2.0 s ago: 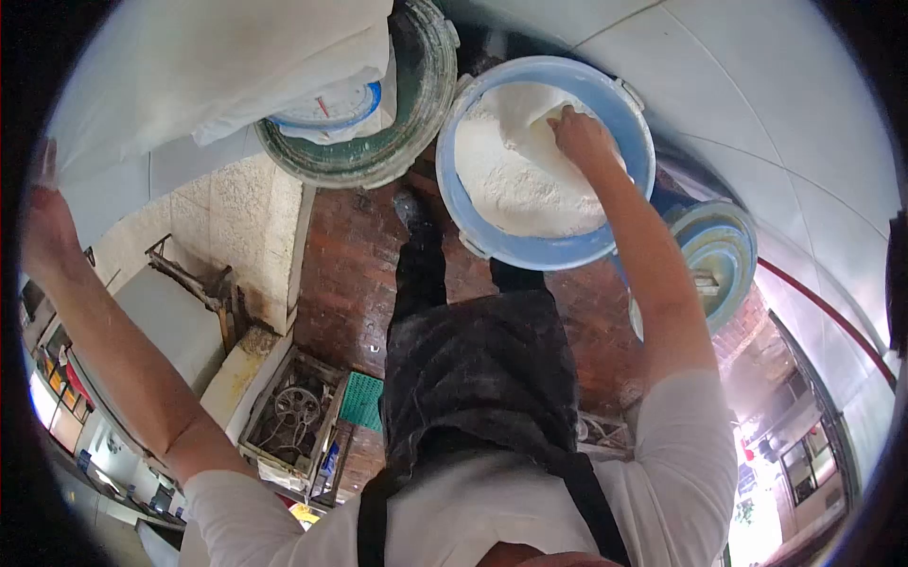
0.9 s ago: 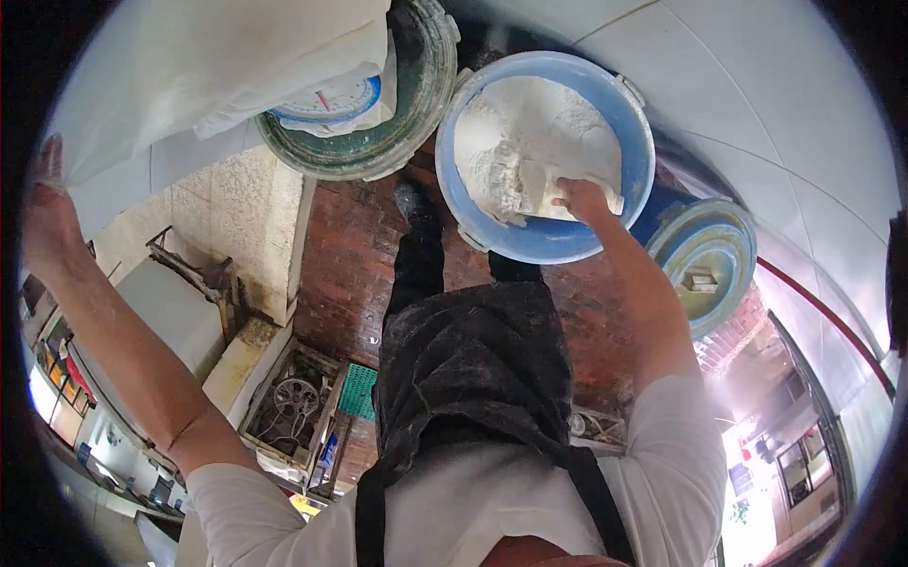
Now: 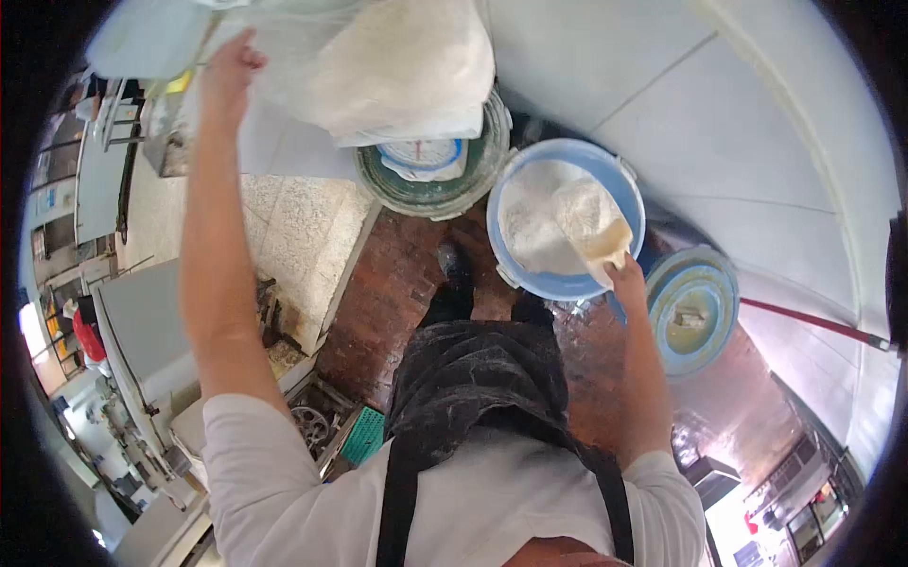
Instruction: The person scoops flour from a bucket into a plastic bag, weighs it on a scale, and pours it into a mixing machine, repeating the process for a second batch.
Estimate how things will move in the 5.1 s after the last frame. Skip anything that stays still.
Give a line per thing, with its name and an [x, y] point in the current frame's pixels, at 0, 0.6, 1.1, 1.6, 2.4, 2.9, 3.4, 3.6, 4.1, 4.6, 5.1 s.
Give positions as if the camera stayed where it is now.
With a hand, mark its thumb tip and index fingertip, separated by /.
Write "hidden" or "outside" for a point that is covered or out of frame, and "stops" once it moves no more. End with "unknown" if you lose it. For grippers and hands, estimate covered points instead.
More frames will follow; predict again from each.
cut-jug plastic flour scoop: [593, 227] [499, 43] [474, 37] [459, 12] [651, 179] [595, 236] [527, 230] [548, 226] [544, 217] [595, 223] [517, 47]
translucent white plastic bag: [390, 68] [258, 102] [241, 115] [247, 105] [301, 70] [414, 68] [408, 85] [441, 88] [439, 86] [383, 64] [267, 99]
left hand: [243, 36]/[255, 29] [196, 52]/[227, 36] [183, 67]/[235, 42] [192, 55]/[225, 48] [232, 33]/[239, 38] [435, 7]/[413, 1] outside outside outside [250, 45]/[230, 54] [204, 56]/[219, 55]
right hand: [606, 261]/[615, 250] [260, 32]/outside [327, 23]/[323, 7] [255, 19]/[255, 8] [643, 213]/[651, 212] [595, 242]/[600, 235] [539, 231]/[541, 218] [565, 236]/[571, 222] [561, 229]/[567, 217] [619, 267]/[624, 249] [275, 34]/[346, 0]

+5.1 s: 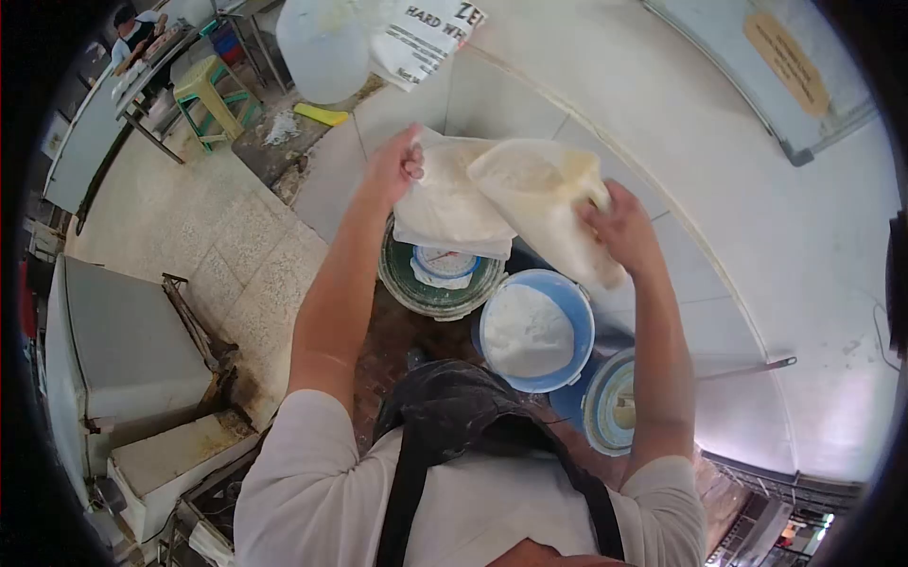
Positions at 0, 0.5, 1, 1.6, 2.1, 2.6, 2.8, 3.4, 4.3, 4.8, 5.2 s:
cut-jug plastic flour scoop: [548, 203] [499, 180] [512, 165] [542, 149] [590, 322] [521, 322] [521, 322] [521, 322] hidden hidden hidden
translucent white plastic bag: [447, 191] [422, 198] [422, 193] [434, 197] [469, 190] [473, 195] [453, 208] [425, 224] outside outside outside
left hand: [412, 125]/[417, 132] [393, 118]/[399, 131] [399, 118]/[410, 119] [413, 125]/[418, 129] [424, 136]/[424, 140] [458, 150]/[449, 147] [485, 180]/[481, 162] [374, 274]/[384, 278] outside outside outside
right hand: [579, 202]/[590, 199] [483, 162]/[472, 151] [465, 150]/[463, 152] [537, 164]/[544, 149] [597, 308]/[612, 309] [506, 154]/[531, 133] [474, 140]/[489, 131] [432, 133]/[443, 135] outside outside unknown

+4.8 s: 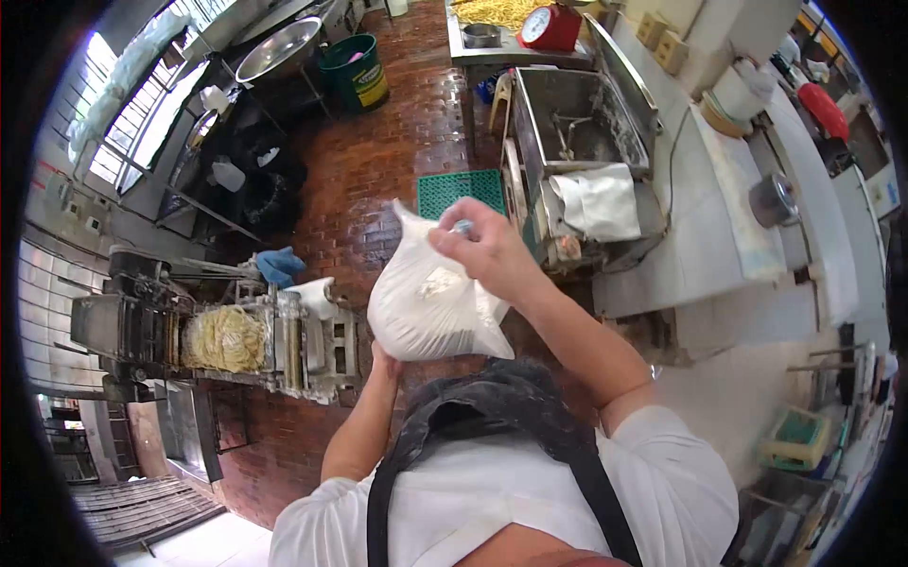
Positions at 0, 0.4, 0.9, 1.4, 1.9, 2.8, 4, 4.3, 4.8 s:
translucent white plastic bag: [433, 295] [421, 141] [516, 51] [540, 68] [519, 53] [543, 83] [572, 62] stops
left hand: [386, 312]/[401, 301] [373, 194]/[386, 188] [474, 52]/[480, 57] [510, 42]/[504, 47] [534, 42]/[529, 47] [523, 88]/[523, 95] [585, 44]/[586, 48] [585, 32]/[584, 37] [585, 39]/[583, 45]
right hand: [433, 234]/[447, 231] [437, 66]/[446, 71] [572, 27]/[574, 34] [592, 72]/[598, 84] [526, 45]/[535, 42] [577, 65]/[584, 73] [594, 84]/[597, 88] [595, 74]/[597, 80] [594, 73]/[596, 80]

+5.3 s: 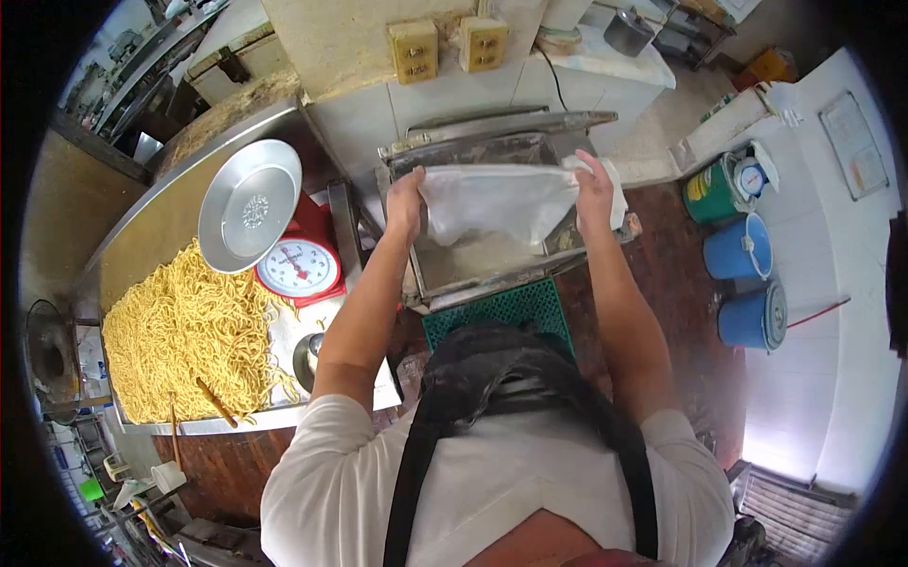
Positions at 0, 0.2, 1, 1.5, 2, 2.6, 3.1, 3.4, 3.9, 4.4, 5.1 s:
translucent white plastic bag: [497, 200] [494, 198] [484, 196] [486, 195] [487, 193] [485, 199] [489, 188] [502, 177] [515, 173] [512, 186] [498, 191]
left hand: [419, 167]/[428, 169] [418, 163]/[428, 167] [409, 164]/[412, 175] [414, 165]/[421, 175] [417, 166]/[423, 177] [457, 166]/[466, 173] [452, 224]/[450, 220] [469, 209]/[463, 206] [480, 210]/[471, 206] [467, 203]/[465, 204] [445, 182]/[440, 185]
right hand: [571, 174]/[571, 157] [571, 170]/[570, 152] [561, 170]/[561, 159] [566, 154]/[568, 144] [571, 159]/[574, 147] [482, 181]/[481, 167] [479, 146]/[485, 144] [500, 141]/[503, 133] [522, 129]/[522, 121] [540, 151]/[540, 147] [540, 162]/[541, 158]

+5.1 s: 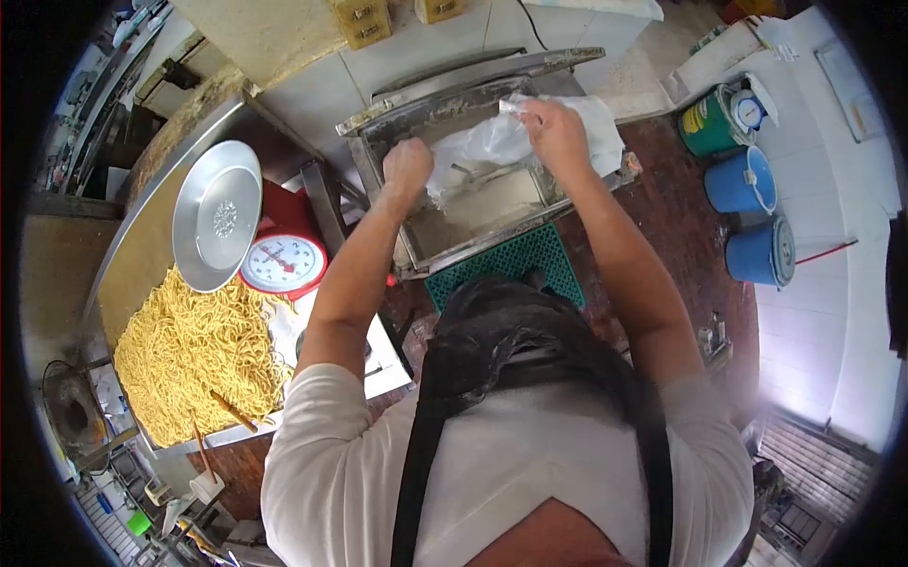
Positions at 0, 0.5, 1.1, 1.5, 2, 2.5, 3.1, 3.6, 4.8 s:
translucent white plastic bag: [480, 147] [471, 145] [474, 138] [464, 146] [468, 151] [473, 154] [557, 175] [710, 136] [806, 168]
left hand: [420, 145]/[416, 148] [411, 137]/[409, 141] [407, 134]/[403, 142] [407, 139]/[405, 145] [408, 143]/[401, 148] [416, 175]/[410, 183] [537, 159]/[559, 168] [718, 141]/[707, 126] [804, 155]/[798, 155]
right hand: [522, 111]/[522, 106] [524, 115]/[524, 109] [523, 116]/[524, 109] [526, 125]/[525, 121] [519, 128]/[519, 121] [517, 158]/[522, 156] [586, 229]/[572, 227] [755, 219]/[754, 210] [809, 179]/[810, 176]

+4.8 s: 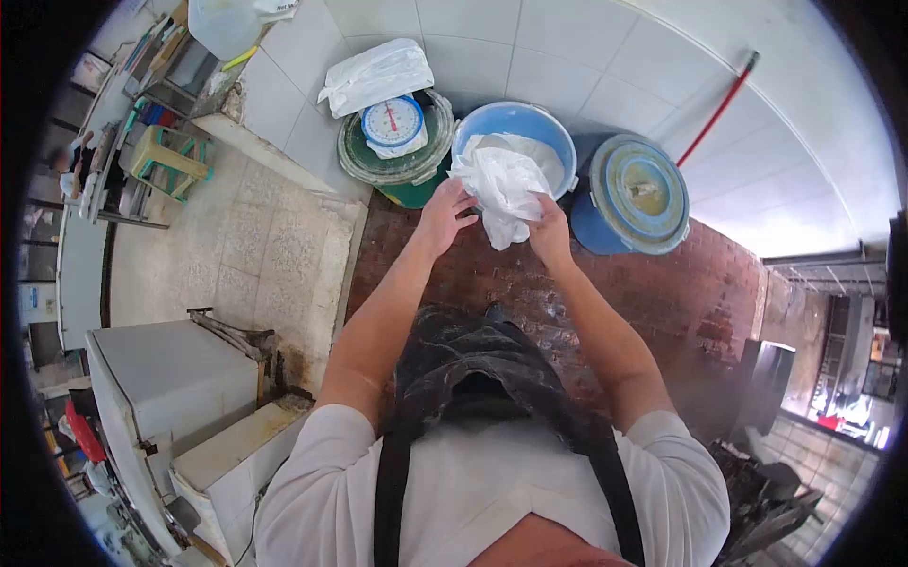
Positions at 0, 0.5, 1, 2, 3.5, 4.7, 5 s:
cut-jug plastic flour scoop: [494, 145] [494, 145] [491, 153] [523, 200] [535, 202] [508, 183] [509, 177]
translucent white plastic bag: [501, 189] [509, 126] [508, 164] [507, 183] [512, 130] [492, 155] [489, 141]
left hand: [460, 183]/[464, 178] [463, 104]/[461, 105] [523, 178]/[519, 191] [507, 196]/[502, 204] [498, 127]/[499, 130] [517, 164]/[516, 172] [492, 148]/[496, 158]
right hand: [527, 214]/[528, 192] [569, 144]/[575, 140] [488, 136]/[485, 132] [514, 170]/[519, 165] [513, 171]/[517, 170] [502, 152]/[503, 150] [509, 155]/[513, 150]

